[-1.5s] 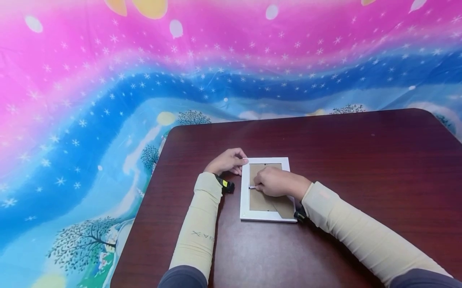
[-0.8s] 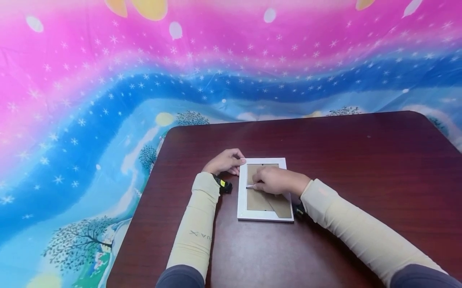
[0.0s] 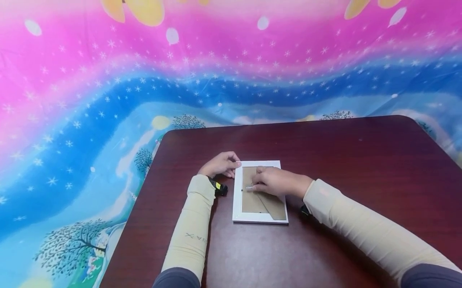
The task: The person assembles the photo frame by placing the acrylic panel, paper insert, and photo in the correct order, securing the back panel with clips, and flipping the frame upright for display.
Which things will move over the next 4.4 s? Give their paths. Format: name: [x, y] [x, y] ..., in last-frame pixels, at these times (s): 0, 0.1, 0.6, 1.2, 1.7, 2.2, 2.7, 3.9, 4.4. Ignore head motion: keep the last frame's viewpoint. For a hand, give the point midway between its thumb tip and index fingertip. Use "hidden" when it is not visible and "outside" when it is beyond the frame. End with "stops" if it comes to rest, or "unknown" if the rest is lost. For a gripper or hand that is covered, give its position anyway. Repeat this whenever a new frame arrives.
yellow-handled screwdriver: [252, 188] [253, 187] [262, 180] [278, 178] [289, 174] [296, 167] [301, 161] [315, 148] [318, 147]
right hand: [257, 190] [258, 190] [270, 184] [280, 181] [291, 174] [299, 169] [303, 162] [318, 148] [321, 148]

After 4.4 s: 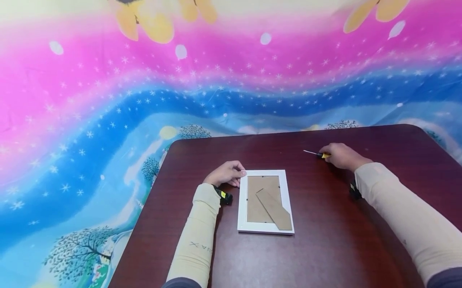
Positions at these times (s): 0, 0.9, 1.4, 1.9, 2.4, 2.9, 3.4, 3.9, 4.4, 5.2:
left hand: [248, 174] [248, 174] [247, 174] [247, 175] [248, 172] [241, 185] [240, 195] [241, 196] [242, 198] [245, 197]
right hand: [326, 156] [325, 157] [327, 155] [331, 153] [326, 159] [321, 167] [312, 177] [300, 192] [292, 202] [287, 203]

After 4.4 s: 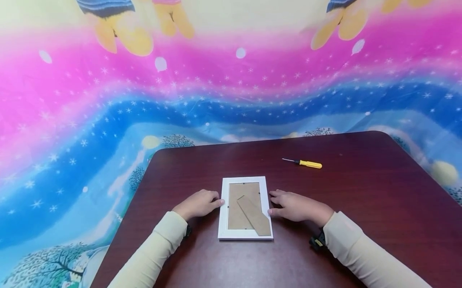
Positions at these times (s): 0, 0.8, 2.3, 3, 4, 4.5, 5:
white photo frame: [245, 206] [245, 207] [244, 195] [245, 191] [246, 188] [243, 188] [240, 188]
left hand: [223, 205] [226, 204] [224, 189] [226, 181] [225, 174] [223, 171] [220, 169]
right hand: [272, 206] [267, 208] [266, 197] [269, 192] [271, 192] [267, 190] [262, 199]

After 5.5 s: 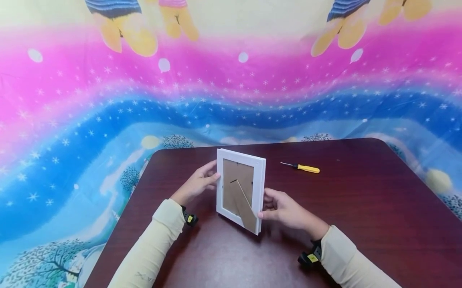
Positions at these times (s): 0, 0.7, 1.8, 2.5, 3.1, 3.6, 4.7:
white photo frame: [240, 190] [240, 186] [250, 176] [253, 170] [253, 167] [251, 168] [245, 175]
left hand: [223, 167] [226, 164] [243, 171] [257, 171] [258, 174] [258, 176] [249, 167]
right hand: [257, 205] [255, 205] [256, 195] [254, 190] [253, 193] [250, 195] [245, 196]

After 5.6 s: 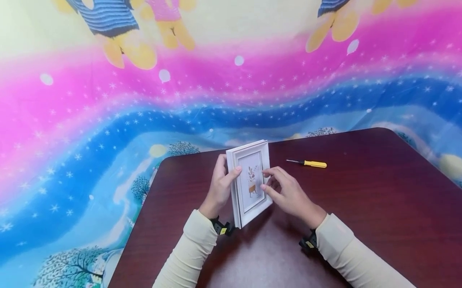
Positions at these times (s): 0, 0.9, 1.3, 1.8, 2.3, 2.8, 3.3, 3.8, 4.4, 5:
white photo frame: [250, 183] [262, 184] [264, 187] [263, 190] [261, 189] [263, 184] [264, 179] stops
left hand: [241, 161] [239, 158] [241, 161] [243, 163] [239, 161] [240, 167] [239, 180] [241, 183] [241, 185] [238, 179]
right hand: [265, 180] [287, 158] [290, 158] [285, 168] [282, 175] [285, 173] [287, 169] [286, 169] [284, 171] [283, 172]

